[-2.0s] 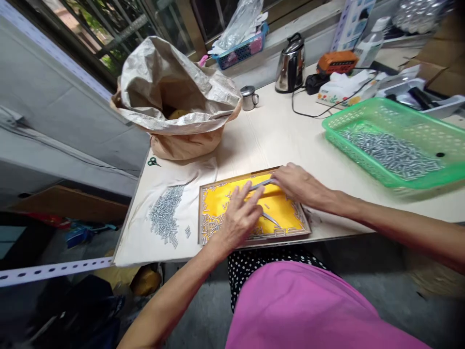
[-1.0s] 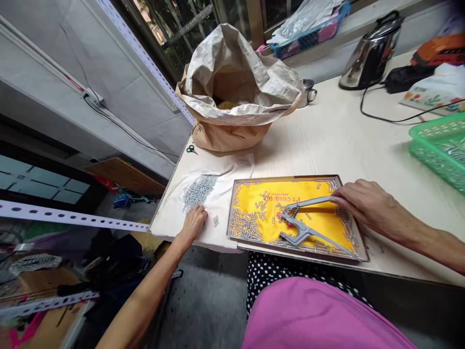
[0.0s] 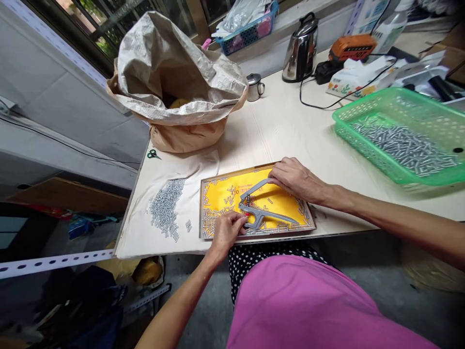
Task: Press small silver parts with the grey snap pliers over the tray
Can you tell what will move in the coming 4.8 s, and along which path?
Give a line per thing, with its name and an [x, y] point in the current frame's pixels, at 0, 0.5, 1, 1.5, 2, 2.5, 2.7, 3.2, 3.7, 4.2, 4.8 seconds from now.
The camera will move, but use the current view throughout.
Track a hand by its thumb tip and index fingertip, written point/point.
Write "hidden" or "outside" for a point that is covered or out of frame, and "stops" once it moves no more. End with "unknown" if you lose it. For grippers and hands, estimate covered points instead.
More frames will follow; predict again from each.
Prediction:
grey snap pliers: [256, 207] [256, 205] [253, 205] [254, 208] [251, 209] [255, 202] [256, 200] [258, 191] [261, 207] stops
small silver part: hidden hidden hidden hidden hidden hidden hidden hidden hidden [211, 214] [243, 214]
left hand: [246, 217]/[248, 222] [243, 220]/[244, 225] [242, 221]/[242, 225] [241, 222]/[242, 226] [245, 217]/[242, 207] [254, 206]/[253, 193] [255, 205]/[253, 195] [261, 214]/[264, 208] [184, 224]/[188, 227] [210, 219]/[212, 215] [243, 214]/[243, 219]
right hand: [268, 183]/[271, 181] [265, 182]/[266, 181] [262, 199]/[262, 180] [265, 218]/[258, 186] [272, 211]/[259, 189] [268, 199]/[264, 201] [269, 196]/[267, 200] [275, 175]/[279, 174] [285, 186]/[289, 186] [279, 184]/[284, 184] [276, 182]/[282, 182]

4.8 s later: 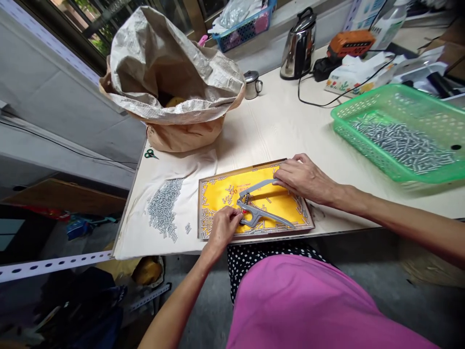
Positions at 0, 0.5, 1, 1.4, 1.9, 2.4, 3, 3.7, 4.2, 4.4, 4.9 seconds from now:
grey snap pliers: [256, 206] [254, 208] [255, 210] [253, 211] [257, 203] [253, 202] [255, 185] [276, 186] [275, 185] [274, 186] [266, 188]
left hand: [241, 214]/[242, 218] [242, 219]/[241, 224] [241, 221]/[241, 226] [239, 221]/[239, 225] [253, 209]/[256, 190] [252, 206]/[253, 195] [239, 197]/[237, 182] [238, 197]/[239, 189] [265, 210]/[268, 200] [291, 215]/[298, 214] [259, 207]/[267, 209]
right hand: [274, 181]/[280, 181] [274, 181]/[273, 183] [270, 229]/[264, 186] [270, 218]/[263, 191] [271, 203]/[258, 188] [260, 205]/[256, 194] [278, 163]/[282, 164] [309, 172]/[309, 176] [309, 172]/[309, 176] [306, 172]/[306, 175] [292, 173]/[293, 173]

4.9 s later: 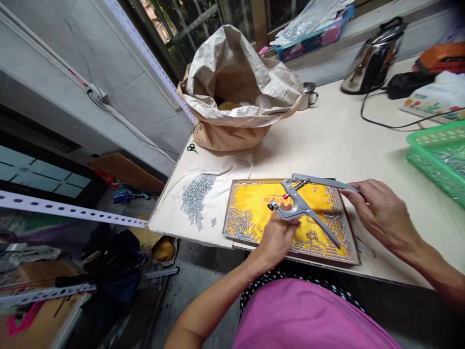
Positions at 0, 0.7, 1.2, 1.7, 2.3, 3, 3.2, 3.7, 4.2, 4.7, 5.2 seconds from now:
grey snap pliers: [303, 203] [287, 211] [282, 213] [283, 203] stops
left hand: [294, 220]/[301, 225] [212, 222]/[214, 218] [206, 212]/[208, 212] [202, 205]/[202, 202] [209, 205]/[209, 206] [209, 204]/[209, 207] [209, 202]/[209, 205] [210, 212]/[213, 208] [204, 207]/[207, 208] [203, 209]/[206, 206] [203, 203]/[207, 207]
right hand: [344, 193]/[344, 194] [310, 197]/[314, 195] [280, 194]/[283, 191] [214, 219]/[215, 221] [209, 205]/[206, 205] [210, 203]/[210, 204] [209, 203]/[208, 202] [216, 199]/[213, 199] [215, 206]/[213, 209] [213, 208]/[214, 210] [209, 208]/[210, 211]

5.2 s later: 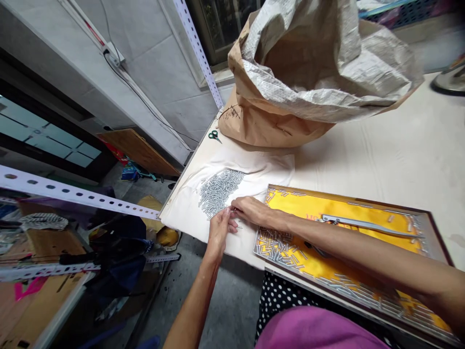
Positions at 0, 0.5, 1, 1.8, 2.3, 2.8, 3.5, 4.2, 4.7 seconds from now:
grey snap pliers: [340, 226] [340, 226] [340, 226] [340, 226] [340, 226] [335, 228] [330, 229] [327, 222] [323, 220]
small silver part: hidden hidden hidden hidden [223, 233] [228, 232] [222, 233] [310, 238] [319, 237]
left hand: [233, 207]/[235, 211] [234, 203]/[233, 209] [232, 196]/[234, 206] [237, 204]/[238, 204] [220, 234]/[221, 234] [225, 235]/[226, 236] [221, 234]/[222, 233] [309, 239]/[305, 236] [321, 236]/[318, 238]
right hand: [237, 212]/[237, 216] [234, 207]/[231, 208] [232, 203]/[228, 199] [243, 201]/[239, 201] [235, 218]/[233, 220] unknown

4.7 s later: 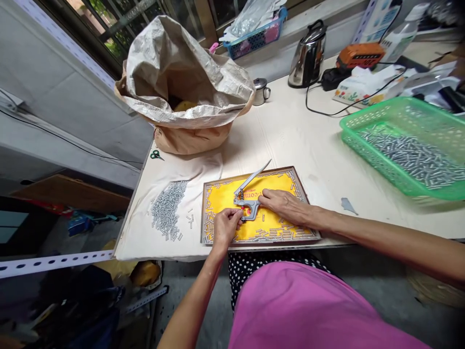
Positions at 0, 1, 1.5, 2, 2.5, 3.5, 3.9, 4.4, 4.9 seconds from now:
grey snap pliers: [251, 199] [252, 201] [254, 204] [255, 198] [259, 201] [256, 207] stops
small silver part: hidden hidden hidden hidden hidden [228, 212] [241, 216] [243, 220] [242, 222]
left hand: [242, 211]/[242, 214] [244, 215]/[244, 221] [261, 210]/[251, 188] [253, 204]/[252, 197] [265, 217]/[266, 217] [225, 211]/[225, 213] [242, 215]/[239, 219] [244, 219]/[242, 221] [244, 222]/[242, 224]
right hand: [265, 202]/[265, 207] [260, 205]/[252, 181] [259, 204]/[251, 189] [268, 195]/[264, 198] [268, 188]/[271, 187] [272, 179]/[273, 184] [269, 178]/[270, 182] [268, 180]/[270, 184] [267, 181]/[264, 182]

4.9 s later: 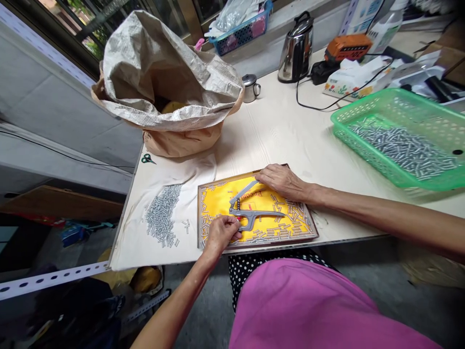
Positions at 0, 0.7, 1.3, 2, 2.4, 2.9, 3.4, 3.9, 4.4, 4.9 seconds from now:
grey snap pliers: [249, 208] [251, 210] [251, 213] [252, 213] [251, 214] [252, 214] [252, 215] [253, 216] [252, 219] [251, 221]
small silver part: [239, 224] [241, 226] [236, 222] [234, 224] [239, 228] [240, 229] [239, 230] [240, 231] stops
left hand: [241, 224]/[239, 226] [242, 226]/[239, 228] [239, 221]/[236, 223] [232, 225]/[233, 229] [244, 226]/[236, 228] [246, 227]/[238, 229] [245, 229]/[238, 230] [247, 232]/[237, 231] [246, 234]/[237, 233] [242, 234]/[238, 235]
right hand: [261, 181]/[258, 182] [263, 184]/[263, 186] [265, 185]/[265, 188] [264, 185]/[266, 188] [264, 186]/[265, 188] [265, 187]/[267, 189] [267, 188]/[267, 192] [267, 190]/[267, 193] [266, 199]/[266, 198] [264, 232]/[259, 199]

